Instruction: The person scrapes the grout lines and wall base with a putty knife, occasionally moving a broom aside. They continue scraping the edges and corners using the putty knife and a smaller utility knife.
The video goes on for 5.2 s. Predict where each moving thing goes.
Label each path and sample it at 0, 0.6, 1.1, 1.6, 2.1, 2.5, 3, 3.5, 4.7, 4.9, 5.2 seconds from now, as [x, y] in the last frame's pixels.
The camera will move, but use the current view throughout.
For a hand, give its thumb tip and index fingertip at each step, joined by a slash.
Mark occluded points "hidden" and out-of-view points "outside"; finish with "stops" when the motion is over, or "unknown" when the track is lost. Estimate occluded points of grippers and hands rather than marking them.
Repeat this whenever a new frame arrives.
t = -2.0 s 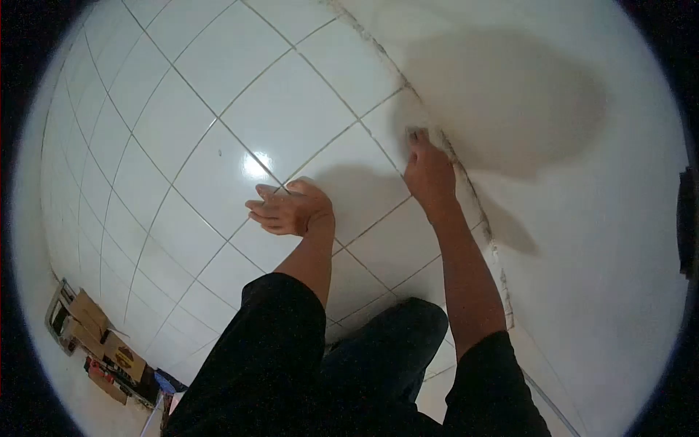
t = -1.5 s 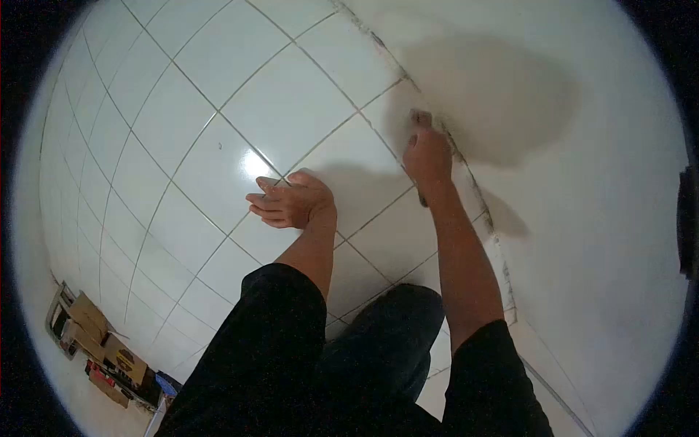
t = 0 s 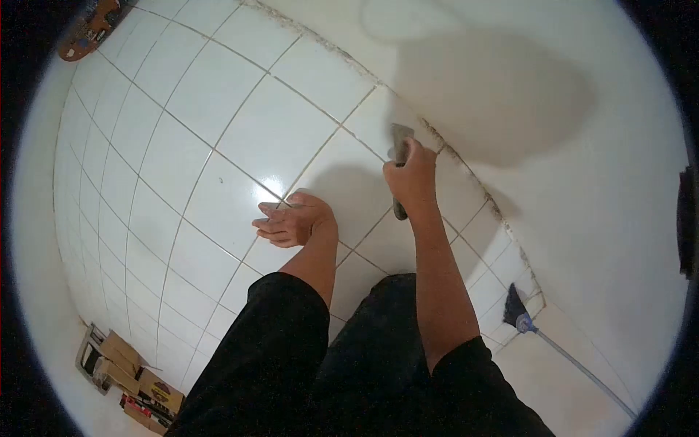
putty knife with green and black handle: [401, 167] [391, 169] [394, 164] [394, 157] [391, 154] [393, 149] [381, 141] [362, 146] [360, 123] [352, 136] [358, 132]
left hand: [294, 196]/[263, 202] [295, 201]/[265, 211] [247, 181]/[210, 176] [214, 96]/[179, 135] [209, 102]/[172, 153] [208, 107]/[169, 160] [201, 99]/[170, 157] [194, 95]/[171, 148] [200, 93]/[182, 143] [203, 92]/[190, 134] [212, 99]/[191, 145]
right hand: [393, 163]/[408, 139] [399, 145]/[388, 149] [402, 126]/[390, 148] [398, 116]/[393, 138] [394, 113]/[391, 138] [393, 107]/[394, 132] [391, 101]/[383, 121] [376, 106]/[367, 125] [372, 101]/[366, 104] [362, 112]/[356, 117] [366, 107]/[363, 112]

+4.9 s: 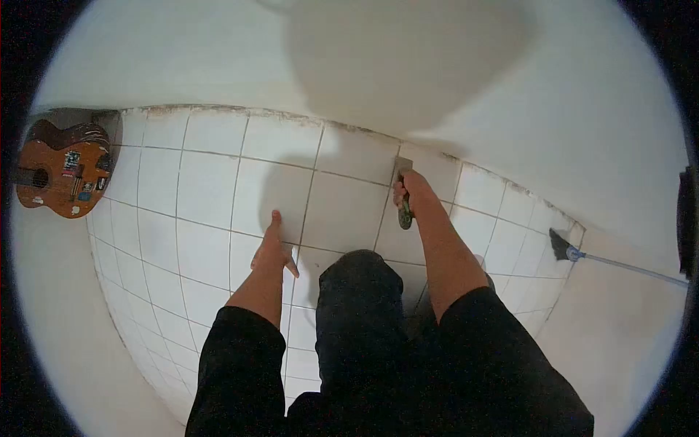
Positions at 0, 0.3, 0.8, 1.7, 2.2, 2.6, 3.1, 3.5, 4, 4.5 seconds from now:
putty knife with green and black handle: [404, 192] [406, 187] [406, 176] [391, 191] [398, 187] [459, 225] [445, 205] [440, 192] [439, 194] [447, 190]
left hand: [272, 207]/[267, 241] [274, 207]/[269, 248] [269, 211]/[275, 237] [270, 213]/[258, 269] [270, 211]/[267, 245] [298, 207]/[299, 202] [441, 203]/[446, 211] [431, 199]/[433, 201] [434, 188]/[446, 208] [447, 182]/[456, 196]
right hand: [401, 171]/[401, 178] [402, 165]/[404, 172] [401, 158]/[402, 164] [387, 170]/[387, 179] [392, 166]/[391, 175] [457, 214]/[461, 211] [437, 204]/[451, 185] [432, 195]/[447, 171] [436, 186]/[438, 175] [436, 176]/[440, 172]

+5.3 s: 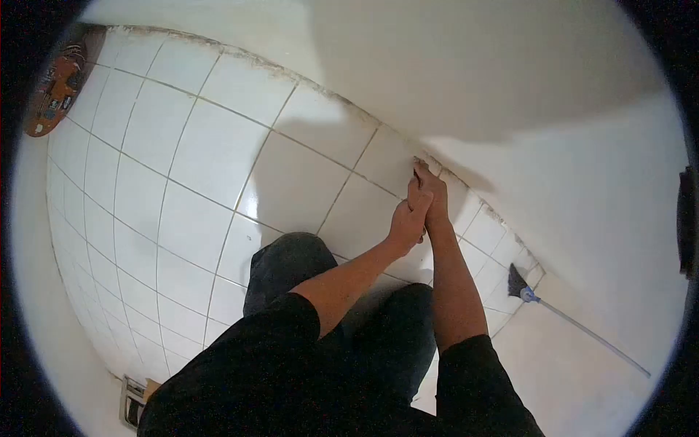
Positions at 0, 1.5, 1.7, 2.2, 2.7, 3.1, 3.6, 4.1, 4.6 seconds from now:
putty knife with green and black handle: [419, 194] [415, 194] [418, 185] [413, 189] [410, 181] [405, 175] [395, 178] [388, 170] [382, 172]
left hand: [429, 191]/[426, 213] [419, 193]/[427, 209] [419, 181]/[423, 200] [417, 180]/[425, 196] [404, 168]/[416, 195] [404, 165]/[414, 185] [392, 161]/[406, 182] [382, 152]/[397, 174] [371, 152]/[387, 175]
right hand: [415, 177]/[417, 160] [421, 173]/[410, 186] [416, 160]/[413, 175] [408, 171]/[410, 185] [407, 161]/[403, 173] [406, 149]/[400, 167] [393, 152]/[389, 168] [390, 143]/[387, 158] [378, 154]/[385, 158]

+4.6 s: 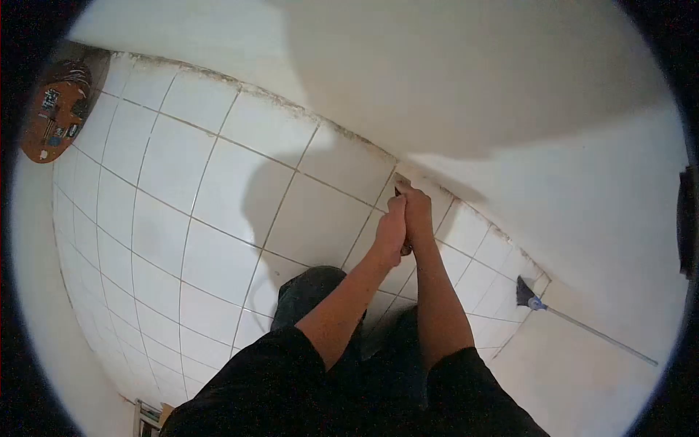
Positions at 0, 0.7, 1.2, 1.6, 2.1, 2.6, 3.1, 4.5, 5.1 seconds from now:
putty knife with green and black handle: [402, 208] [398, 219] [440, 316] [424, 368] [411, 402] [453, 385] [449, 386] [425, 346] [376, 287]
left hand: [393, 191]/[406, 210] [400, 210]/[408, 224] [425, 321]/[425, 295] [401, 392]/[399, 344] [385, 433]/[383, 397] [220, 334]/[200, 317] [227, 354]/[231, 344] [215, 328]/[244, 343] [188, 263]/[151, 249]
right hand: [397, 191]/[403, 193] [392, 205]/[395, 194] [434, 327]/[447, 300] [412, 387]/[421, 363] [410, 416]/[414, 392] [450, 393]/[457, 377] [444, 397]/[451, 381] [424, 362]/[432, 345] [370, 301]/[376, 273]

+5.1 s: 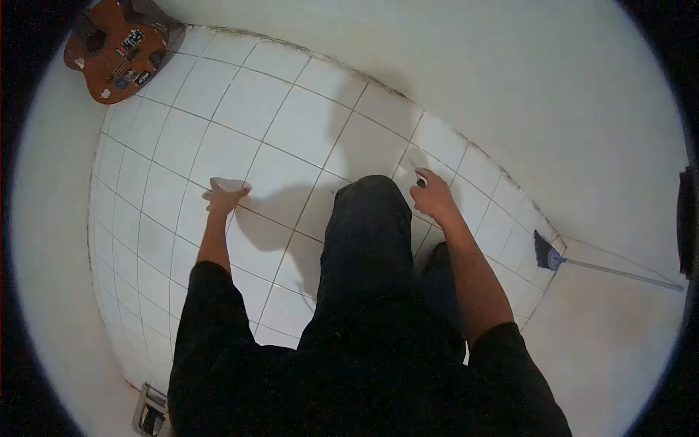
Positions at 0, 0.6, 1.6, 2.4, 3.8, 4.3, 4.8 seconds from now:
putty knife with green and black handle: [419, 179] [381, 100] [361, 102] [352, 90] [449, 358] [425, 366] [416, 384]
right hand: [416, 188]/[418, 172] [374, 105]/[379, 102] [364, 112]/[363, 104] [361, 98]/[349, 89] [446, 359]/[444, 361] [427, 364]/[423, 362] [424, 385]/[416, 378]

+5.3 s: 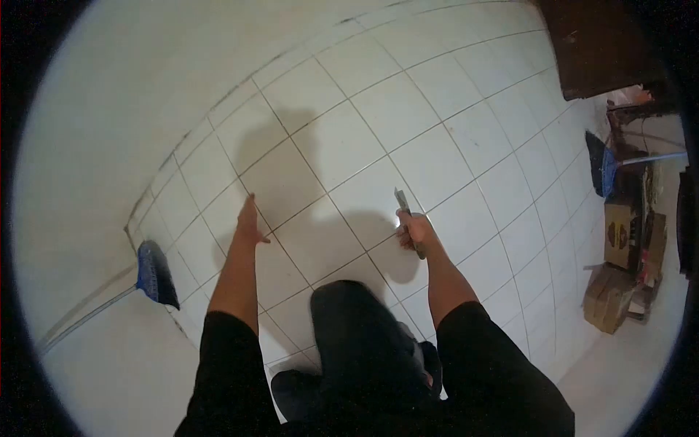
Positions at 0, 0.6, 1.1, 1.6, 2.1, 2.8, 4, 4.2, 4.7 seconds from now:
putty knife with green and black handle: [410, 222] [408, 218] [360, 70] [356, 66] [359, 69] [350, 62] [379, 74] [378, 61] [371, 46]
left hand: [255, 192]/[252, 201] [256, 196]/[241, 218] [255, 195]/[239, 215] [260, 205]/[240, 217] [241, 125]/[244, 160] [250, 147]/[245, 180] [247, 130]/[248, 160] stops
right hand: [400, 210]/[401, 229] [400, 210]/[402, 230] [353, 60]/[359, 75] [349, 50]/[354, 66] [354, 53]/[359, 69] [340, 46]/[345, 59] [369, 55]/[375, 71] [366, 46]/[376, 59] [359, 33]/[367, 44]

